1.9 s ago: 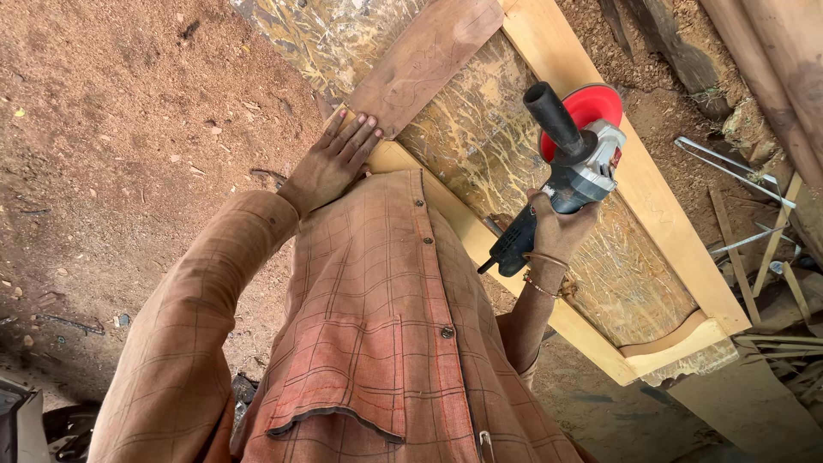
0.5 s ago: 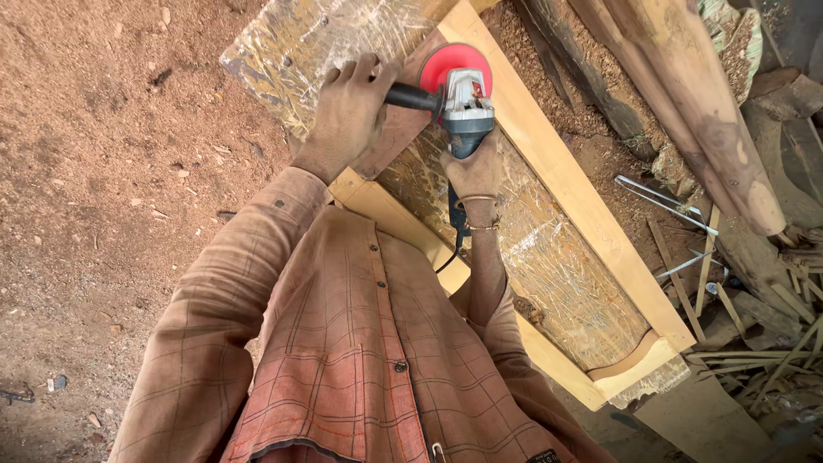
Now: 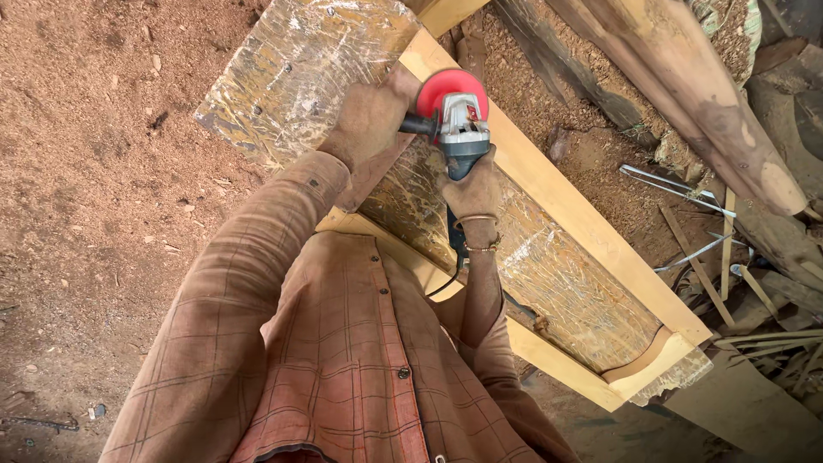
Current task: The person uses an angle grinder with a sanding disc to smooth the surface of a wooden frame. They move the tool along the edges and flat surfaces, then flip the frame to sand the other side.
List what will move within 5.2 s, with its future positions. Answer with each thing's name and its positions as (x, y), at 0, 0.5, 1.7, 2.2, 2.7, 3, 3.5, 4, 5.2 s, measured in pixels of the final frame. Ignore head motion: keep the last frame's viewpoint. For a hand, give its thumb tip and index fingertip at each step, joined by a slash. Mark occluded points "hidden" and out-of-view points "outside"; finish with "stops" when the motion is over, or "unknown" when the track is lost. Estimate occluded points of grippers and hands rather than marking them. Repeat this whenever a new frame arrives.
angle grinder with red sanding disc: (460, 129) (444, 113) (459, 43) (438, 83) (441, 88) (449, 126) (451, 103) (466, 101) (403, 152)
left hand: (393, 118)/(388, 115) (381, 93)/(385, 75) unknown
right hand: (445, 174)/(486, 149) (430, 160)/(467, 135) (442, 91)/(480, 63) (435, 133)/(475, 86) (437, 133)/(471, 104) (437, 173)/(479, 138) (437, 156)/(479, 124) (457, 145)/(491, 116) (402, 198)/(434, 163)

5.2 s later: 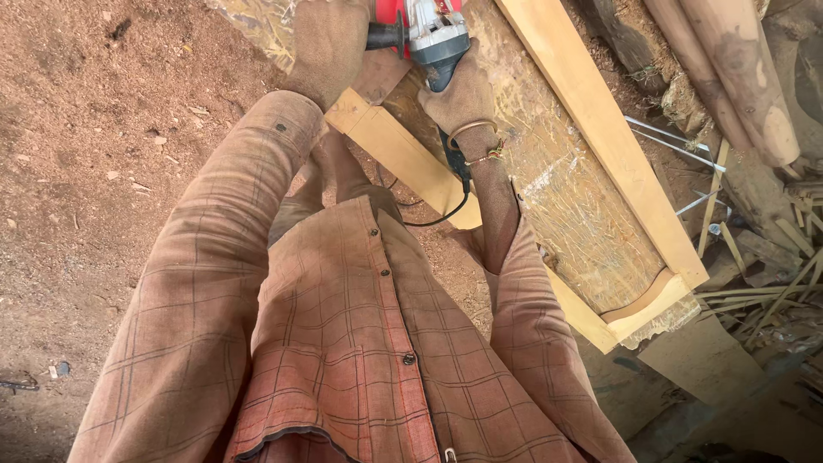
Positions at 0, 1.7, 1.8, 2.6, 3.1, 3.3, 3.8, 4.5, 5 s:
angle grinder with red sanding disc: (435, 32) outside outside (383, 108) (409, 133) (385, 105) (363, 94) (401, 150) (396, 159)
right hand: (431, 90)/(470, 49) (447, 39)/outside (445, 52)/outside (396, 153)/(416, 105) (407, 176)/(436, 138) (394, 160)/(421, 120) (370, 156)/(400, 118) (378, 196)/(417, 173) (373, 197)/(415, 185)

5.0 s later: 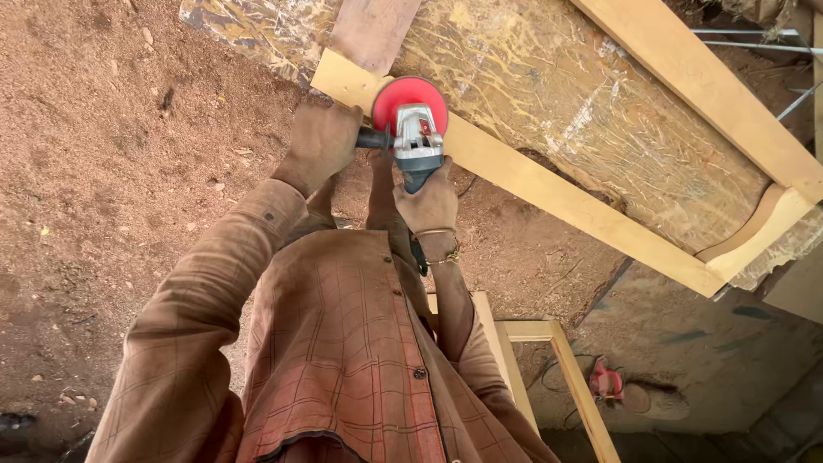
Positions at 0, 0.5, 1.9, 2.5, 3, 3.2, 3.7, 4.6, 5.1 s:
angle grinder with red sanding disc: (415, 138) (341, 94) (420, 136) (381, 136) (413, 44) outside outside (386, 134) (405, 92)
left hand: (352, 133)/(347, 126) (272, 98)/(267, 89) (350, 110)/(353, 102) (313, 114)/(314, 112) (332, 20)/(333, 1) outside outside (321, 104)/(324, 100) (344, 59)/(343, 53)
right hand: (401, 181)/(441, 158) (340, 154)/(386, 115) (394, 175)/(434, 164) (365, 174)/(413, 160) (385, 93)/(444, 74) (423, 43)/(475, 22) (408, 46)/(458, 22) (355, 171)/(400, 163) (373, 130)/(424, 124)

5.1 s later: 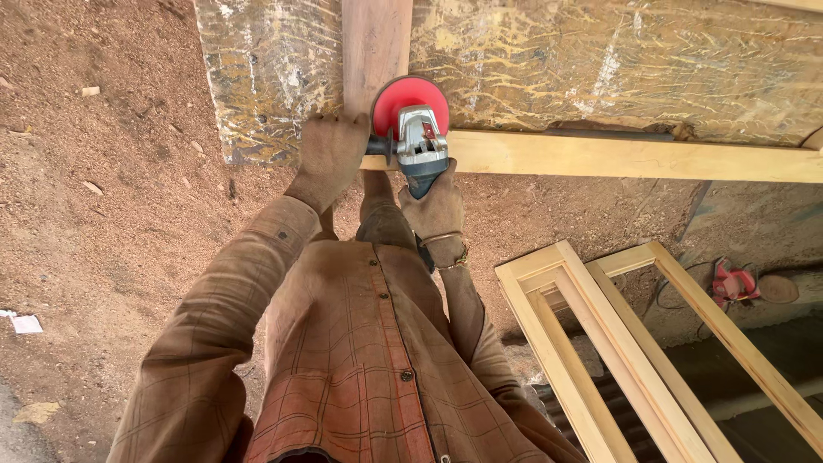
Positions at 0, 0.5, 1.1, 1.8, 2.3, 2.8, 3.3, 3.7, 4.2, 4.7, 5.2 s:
angle grinder with red sanding disc: (419, 139) outside (417, 117) (410, 168) (397, 32) (408, 170) (345, 183) (366, 183) (360, 170) (317, 199) (351, 196)
left hand: (355, 135)/(353, 132) outside (352, 125)/(348, 117) (345, 169)/(346, 158) (320, 45)/(321, 40) (344, 170)/(345, 166) (282, 201)/(283, 197) (296, 193)/(295, 193) (292, 181)/(295, 171) (259, 223)/(261, 225) (295, 212)/(296, 200)
right hand: (405, 186)/(447, 158) (417, 48)/outside (404, 172)/(445, 141) (396, 217)/(438, 191) (394, 105)/(442, 57) (397, 216)/(433, 183) (346, 225)/(379, 191) (354, 228)/(392, 196) (349, 218)/(392, 179) (326, 244)/(355, 205) (348, 235)/(380, 205)

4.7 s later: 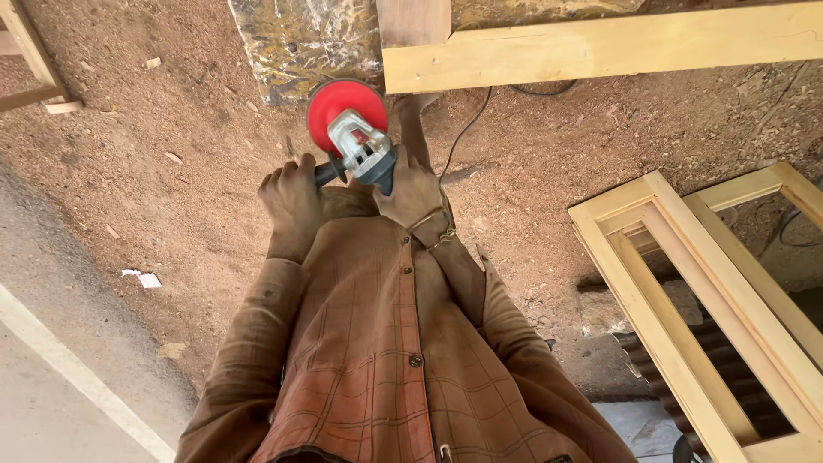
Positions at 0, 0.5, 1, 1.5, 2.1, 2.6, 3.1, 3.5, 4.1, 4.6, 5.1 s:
angle grinder with red sanding disc: (360, 145) (394, 136) (406, 117) (447, 115) (502, 115) (461, 99) (461, 107) (463, 132) (497, 122) (403, 102) (542, 122)
left hand: (305, 176)/(307, 178) (337, 160)/(336, 145) (346, 138)/(346, 127) (380, 123)/(379, 114) (431, 118)/(430, 117) (392, 115)/(390, 108) (394, 113)/(390, 111) (395, 136)/(392, 136) (433, 120)/(430, 118) (352, 121)/(347, 109) (472, 123)/(471, 119)
right hand: (375, 194)/(401, 148) (395, 180)/(428, 143) (410, 169)/(454, 127) (437, 160)/(482, 126) (482, 161)/(527, 130) (455, 149)/(492, 113) (456, 149)/(505, 103) (457, 172)/(495, 141) (482, 162)/(521, 134) (414, 155)/(452, 108) (513, 165)/(556, 135)

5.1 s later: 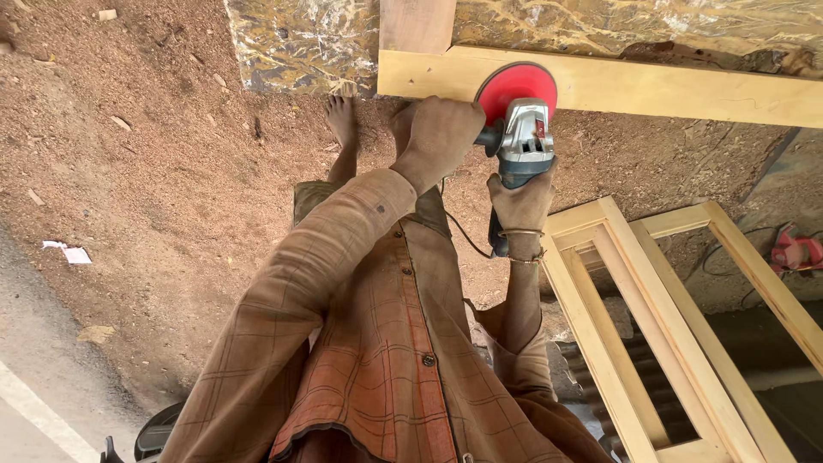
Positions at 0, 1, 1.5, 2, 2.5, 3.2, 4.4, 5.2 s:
angle grinder with red sanding disc: (525, 136) (614, 210) (643, 209) (649, 192) (630, 182) (611, 249) (683, 136) (565, 96)
wooden frame with a pinkish crosspiece and curved end: (598, 54) (598, 54) (598, 54) (598, 54) (757, 51) outside (716, 44) (716, 44)
left hand: (457, 127)/(456, 123) (466, 34)/outside outside (444, 75)/(403, 25) (479, 110)/(496, 41) (533, 96)/(555, 34) (611, 121)/(616, 113) (497, 132)/(498, 134)
right hand: (492, 174)/(535, 151) (575, 222)/(623, 213) (602, 228)/(636, 221) (606, 215)/(649, 199) (591, 203)/(629, 193) (578, 253)/(600, 256) (657, 175)/(698, 158) (587, 152)/(623, 100)

